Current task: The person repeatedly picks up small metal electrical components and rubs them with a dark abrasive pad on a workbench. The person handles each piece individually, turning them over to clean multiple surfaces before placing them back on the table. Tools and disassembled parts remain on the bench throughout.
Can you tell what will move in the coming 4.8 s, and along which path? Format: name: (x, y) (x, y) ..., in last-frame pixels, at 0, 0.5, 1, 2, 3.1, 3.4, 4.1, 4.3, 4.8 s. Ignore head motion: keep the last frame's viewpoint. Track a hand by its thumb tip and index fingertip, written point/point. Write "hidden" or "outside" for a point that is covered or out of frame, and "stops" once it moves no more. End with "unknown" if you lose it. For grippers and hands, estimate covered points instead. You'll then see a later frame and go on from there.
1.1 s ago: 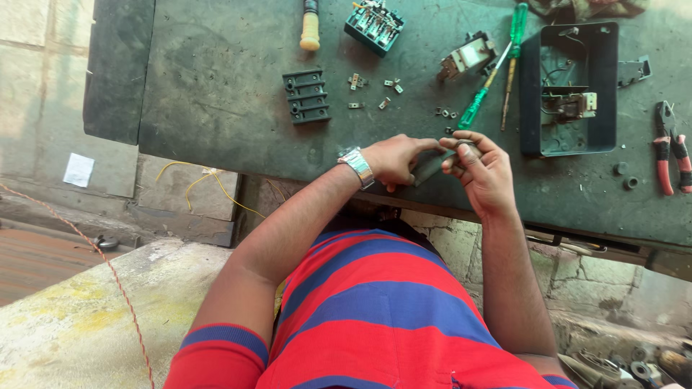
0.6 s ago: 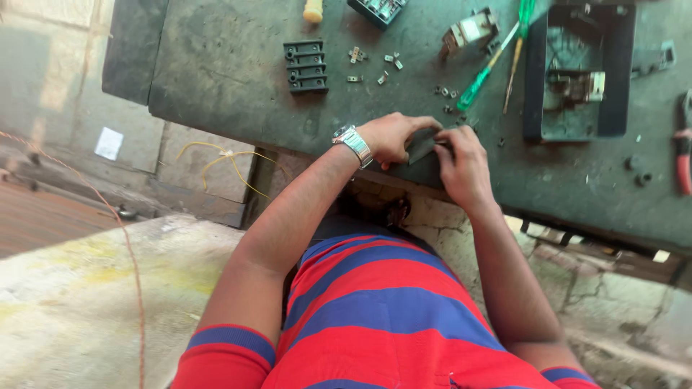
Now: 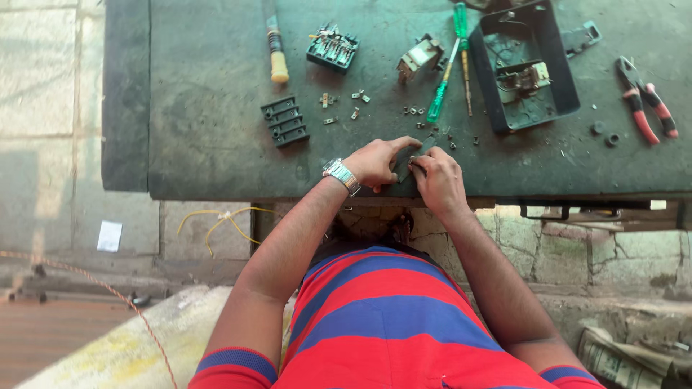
left hand: (389, 177)/(418, 142) (389, 174)/(426, 143) (389, 178)/(421, 148) (391, 181)/(425, 150) (384, 181)/(415, 147) (384, 179)/(414, 146) (297, 272)/(295, 271) (291, 283)/(294, 276) (290, 258)/(294, 226)
right hand: (411, 165)/(410, 160) (408, 174)/(412, 166) (413, 166)/(420, 168) (408, 176)/(417, 174) (400, 176)/(408, 170) (397, 177)/(406, 171) (401, 173)/(406, 170) (399, 170)/(405, 168) (397, 165)/(403, 163)

